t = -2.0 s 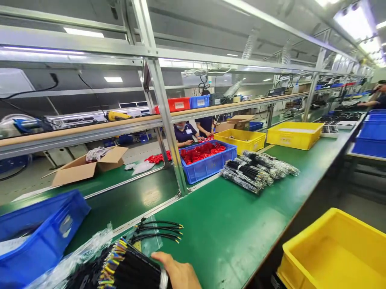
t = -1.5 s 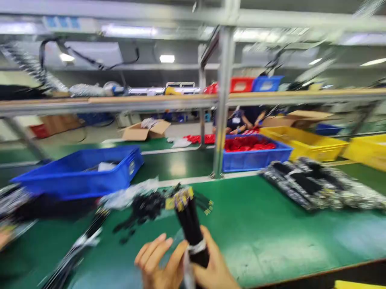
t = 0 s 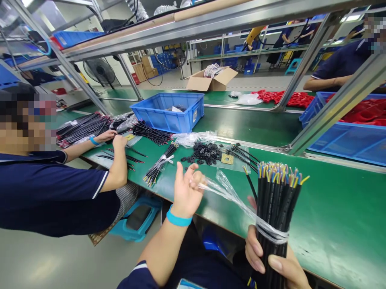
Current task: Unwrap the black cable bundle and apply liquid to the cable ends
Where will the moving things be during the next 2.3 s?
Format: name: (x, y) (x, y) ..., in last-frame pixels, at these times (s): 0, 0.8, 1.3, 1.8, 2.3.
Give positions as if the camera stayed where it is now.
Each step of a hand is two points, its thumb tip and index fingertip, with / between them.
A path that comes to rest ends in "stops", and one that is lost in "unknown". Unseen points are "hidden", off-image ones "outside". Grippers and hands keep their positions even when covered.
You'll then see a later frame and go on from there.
black cable bundle: (273, 229) (254, 212) (264, 201) (272, 192) (265, 207)
clear plastic wrapping strip: (247, 210) (262, 215) (244, 173) (238, 172) (219, 170)
left hand: (180, 160)/(197, 168) (257, 216)/(248, 230) (132, 114)/(137, 129) unknown
right hand: (273, 258)/(248, 226) (262, 228)/(277, 192) unknown

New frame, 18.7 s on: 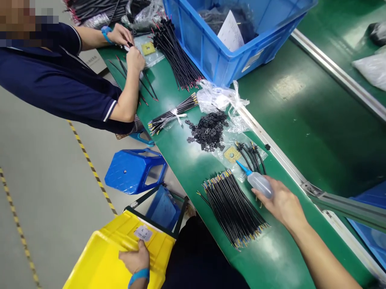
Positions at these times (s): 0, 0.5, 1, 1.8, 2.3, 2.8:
squeeze bottle with blue nozzle: (259, 182) (261, 178) (258, 173) (252, 176) (262, 180) (262, 181)
right hand: (254, 188)/(262, 176) (257, 184)/(265, 174) (254, 178)/(262, 167) (249, 182)/(256, 170) (257, 186)/(265, 174) (259, 186)/(266, 174)

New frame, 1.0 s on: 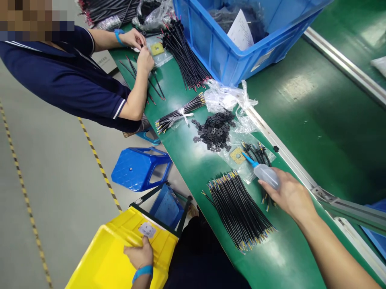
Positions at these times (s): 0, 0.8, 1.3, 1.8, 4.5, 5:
empty yellow plastic bin: hidden hidden (120, 258) (120, 258) hidden (115, 277)
squeeze bottle with blue nozzle: (265, 174) (259, 178) (269, 182) stops
right hand: (261, 179)/(270, 169) (256, 183)/(263, 172) (265, 188)/(273, 176) stops

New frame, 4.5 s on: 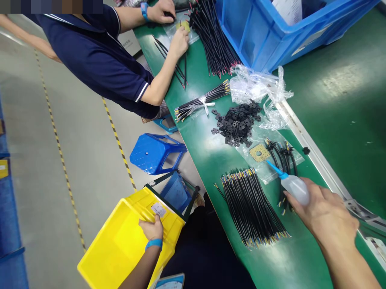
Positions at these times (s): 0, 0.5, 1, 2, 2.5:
squeeze bottle with blue nozzle: (294, 187) (290, 187) (282, 177) (288, 170) (289, 183)
right hand: (288, 192)/(297, 179) (287, 192)/(294, 180) (280, 181)/(289, 170) (287, 174)/(300, 164) (289, 186)/(299, 176)

